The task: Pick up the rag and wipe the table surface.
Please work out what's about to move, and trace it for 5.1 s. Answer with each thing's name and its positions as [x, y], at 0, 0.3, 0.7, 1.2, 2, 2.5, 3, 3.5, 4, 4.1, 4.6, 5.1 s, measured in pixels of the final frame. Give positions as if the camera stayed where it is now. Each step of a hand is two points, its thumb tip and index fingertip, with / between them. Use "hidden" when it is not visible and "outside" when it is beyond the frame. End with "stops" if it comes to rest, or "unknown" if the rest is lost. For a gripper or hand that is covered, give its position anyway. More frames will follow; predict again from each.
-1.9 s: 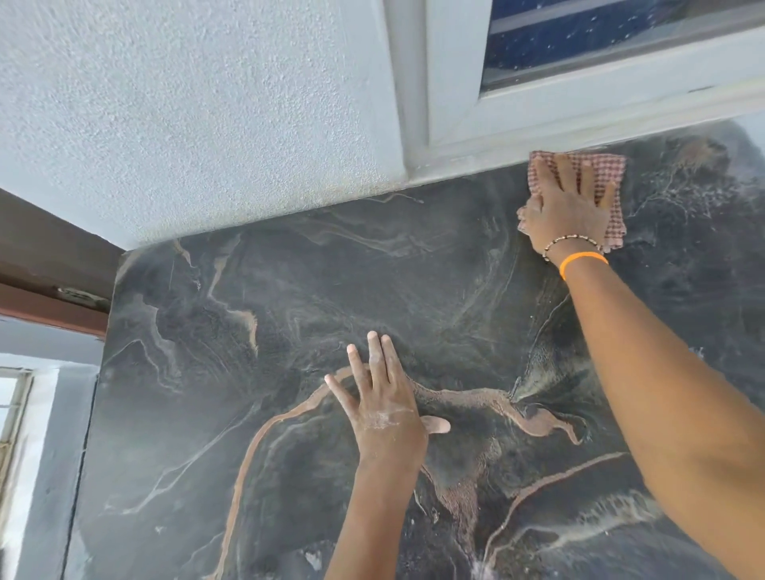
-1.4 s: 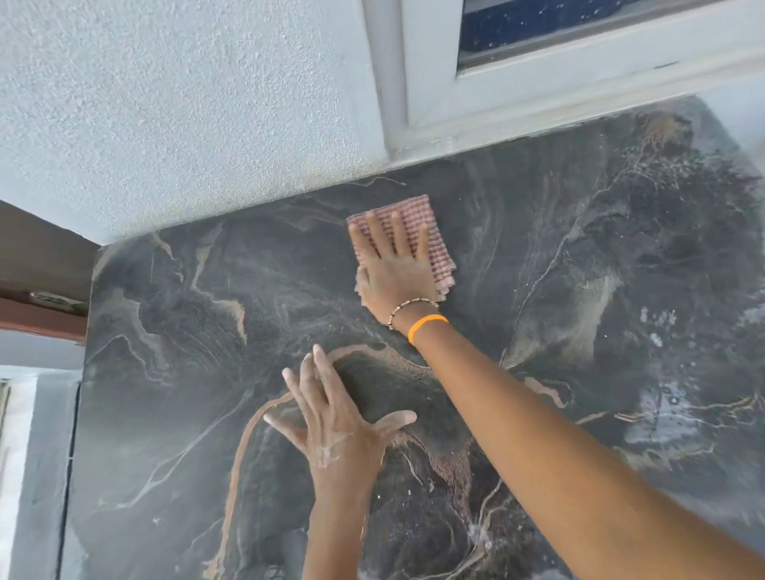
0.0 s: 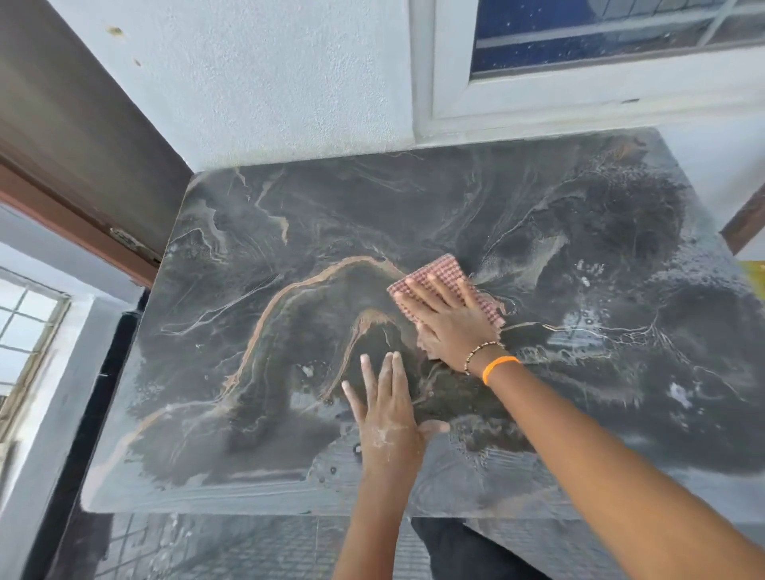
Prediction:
red and white checkered rag: [445, 304] [655, 315] [559, 324] [617, 303] [615, 236] [649, 267] [670, 183] [546, 179] [649, 153] [657, 156] [609, 186] [512, 265]
left hand: [456, 414]/[390, 346] [506, 437]/[437, 362] [504, 436]/[440, 360] [577, 378]/[512, 310] [601, 324]/[543, 268] [603, 306]/[553, 247] [597, 265]/[551, 221] [584, 269]/[543, 222] [582, 272]/[544, 225] [583, 271]/[544, 224] [603, 271]/[546, 232] [579, 356]/[479, 315]
right hand: [419, 325]/[401, 290] [619, 314]/[617, 276] [513, 322]/[526, 283] [587, 326]/[569, 287] [586, 254]/[573, 218] [607, 283]/[607, 239] [635, 184]/[637, 154] [517, 188]/[509, 161] [618, 152]/[621, 126] [631, 154]/[636, 128] [574, 189]/[576, 160] [495, 292]/[472, 260]

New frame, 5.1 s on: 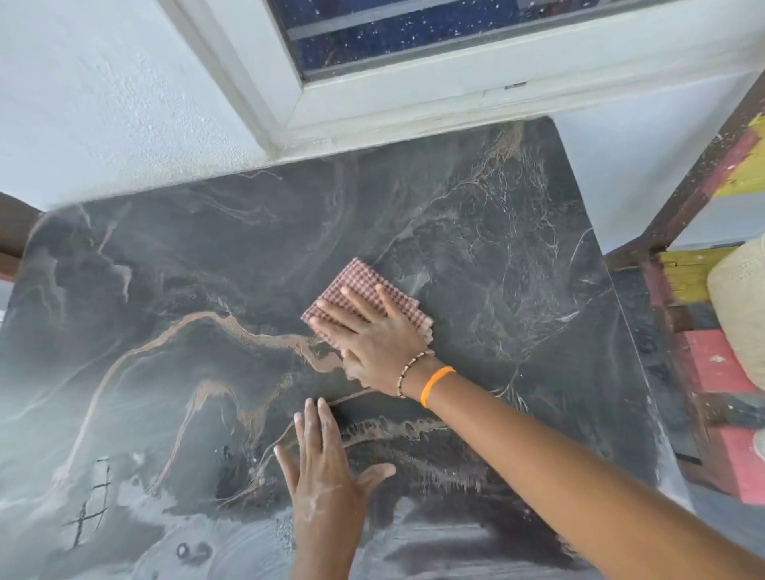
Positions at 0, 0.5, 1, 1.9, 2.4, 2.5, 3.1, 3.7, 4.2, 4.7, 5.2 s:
red and white checkered rag: [366, 313] [571, 326] [347, 398] [445, 467] [209, 405] [163, 399] outside [158, 471] outside [86, 562] outside
left hand: [400, 448]/[307, 392] [392, 463]/[317, 398] outside/[276, 456] [275, 554]/[220, 474] outside/[34, 524] outside outside outside outside outside outside
right hand: [344, 350]/[317, 314] [523, 321]/[538, 275] [321, 439]/[292, 399] [394, 456]/[410, 408] [169, 419]/[171, 371] [124, 415]/[124, 368] outside [136, 472]/[147, 426] outside [86, 562]/[65, 521] outside

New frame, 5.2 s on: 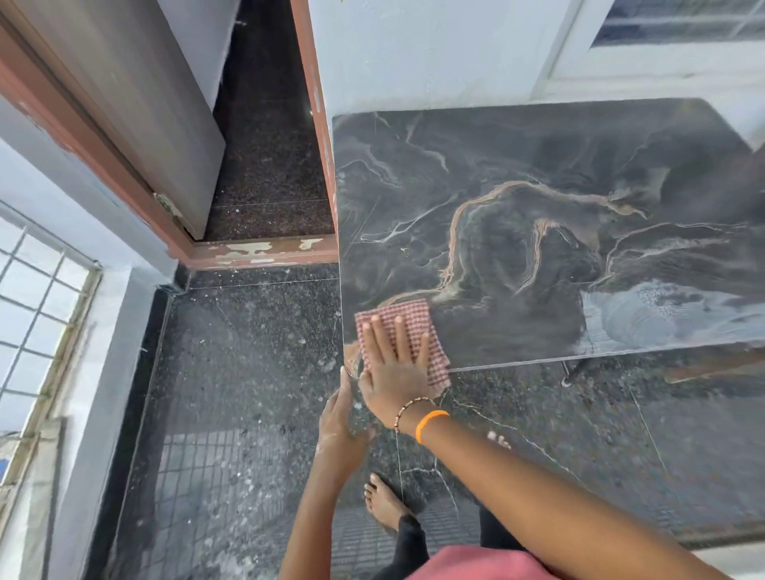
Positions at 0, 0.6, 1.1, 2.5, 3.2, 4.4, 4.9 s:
red and white checkered rag: [402, 346] [510, 336] [696, 325] [607, 323] outside outside outside
left hand: [371, 432]/[346, 374] [437, 407]/[435, 383] [528, 385]/[537, 368] [563, 366]/[573, 342] [665, 371]/[683, 347] outside outside
right hand: [363, 367]/[366, 320] [528, 377]/[483, 338] [670, 351]/[673, 310] [589, 358]/[574, 317] outside outside outside

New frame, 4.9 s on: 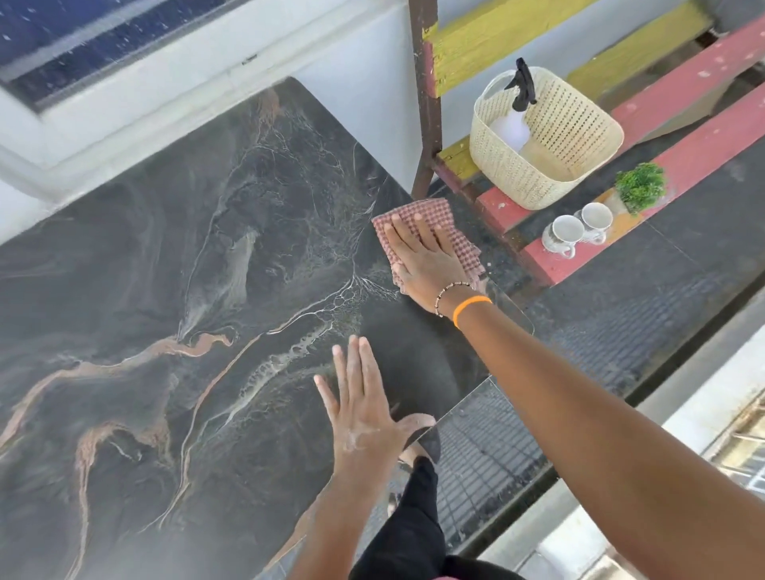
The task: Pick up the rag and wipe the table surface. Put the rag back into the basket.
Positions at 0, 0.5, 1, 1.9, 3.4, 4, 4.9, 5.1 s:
red and white checkered rag: [427, 244] [434, 325] [360, 388] [550, 282] [581, 152] [544, 160] stops
left hand: [437, 408]/[357, 336] [292, 432]/[258, 369] [342, 512]/[290, 452] [507, 356]/[480, 329] [589, 114]/[571, 132] [560, 153]/[521, 150] [580, 258]/[563, 259] [580, 248]/[577, 257]
right hand: [399, 263]/[390, 226] [425, 370]/[397, 334] [360, 450]/[324, 420] [571, 279]/[552, 247] [623, 124]/[592, 115] [594, 139]/[561, 116] [614, 237]/[605, 233] [600, 237]/[606, 231]

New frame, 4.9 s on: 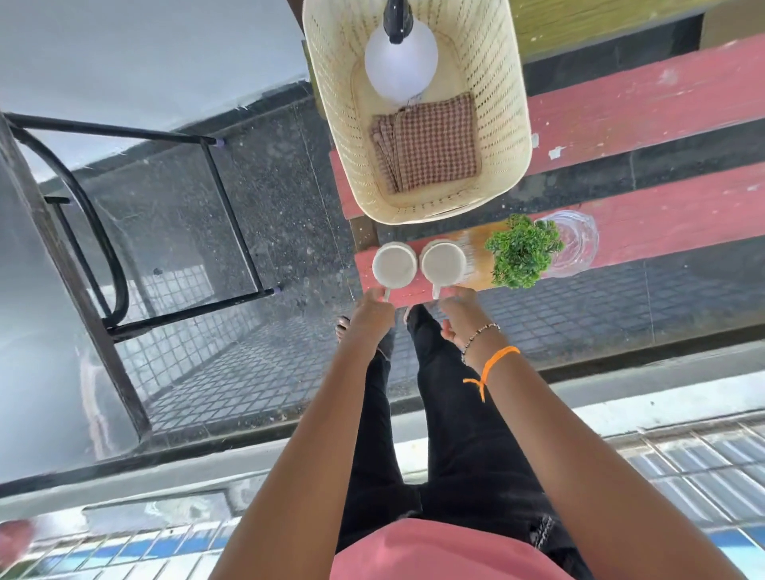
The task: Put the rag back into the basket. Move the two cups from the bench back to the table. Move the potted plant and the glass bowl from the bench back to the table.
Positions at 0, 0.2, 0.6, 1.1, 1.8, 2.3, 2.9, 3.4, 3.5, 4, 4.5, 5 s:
white ceramic cup: [394, 265] [397, 265] [326, 281] outside outside outside outside outside outside outside stops
white ceramic cup: [442, 263] [443, 263] [386, 275] [31, 445] outside outside outside outside outside outside outside outside
left hand: [388, 311]/[386, 294] [399, 296]/[401, 299] [334, 303]/[344, 315] outside outside outside outside outside outside outside outside outside
right hand: [441, 306]/[438, 294] [432, 293]/[430, 298] [386, 294]/[377, 315] [30, 488]/[31, 556] outside outside outside outside outside outside outside outside

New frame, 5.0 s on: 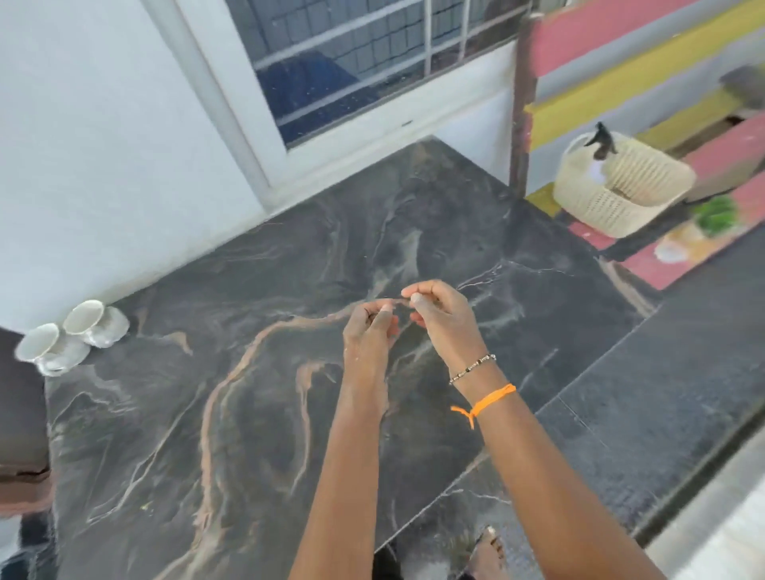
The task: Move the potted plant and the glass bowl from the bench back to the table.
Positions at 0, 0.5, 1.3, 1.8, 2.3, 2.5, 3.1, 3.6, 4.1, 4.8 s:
small green potted plant: [714, 218] [714, 218] [714, 218] [714, 218] [713, 216] [707, 213] [712, 201] [644, 222] [490, 185] [410, 138]
clear glass bowl: [731, 219] [731, 219] [731, 219] [731, 219] [717, 228] [721, 224] [715, 220] [631, 225] [507, 187] [436, 145]
left hand: [389, 308]/[399, 305] [653, 251]/[671, 248] [730, 194]/[734, 197] [706, 241]/[688, 228] [707, 236]/[692, 234] [707, 235]/[685, 230] [713, 238]/[691, 224] [644, 253]/[621, 239] [499, 211]/[473, 199] [412, 167]/[399, 153]
right hand: [415, 296]/[400, 294] [699, 246]/[685, 242] outside/[757, 202] [749, 222]/[741, 219] [736, 231]/[737, 230] [737, 233]/[750, 224] [736, 225]/[754, 218] [655, 224]/[675, 216] [527, 183]/[542, 178] [450, 145]/[457, 140]

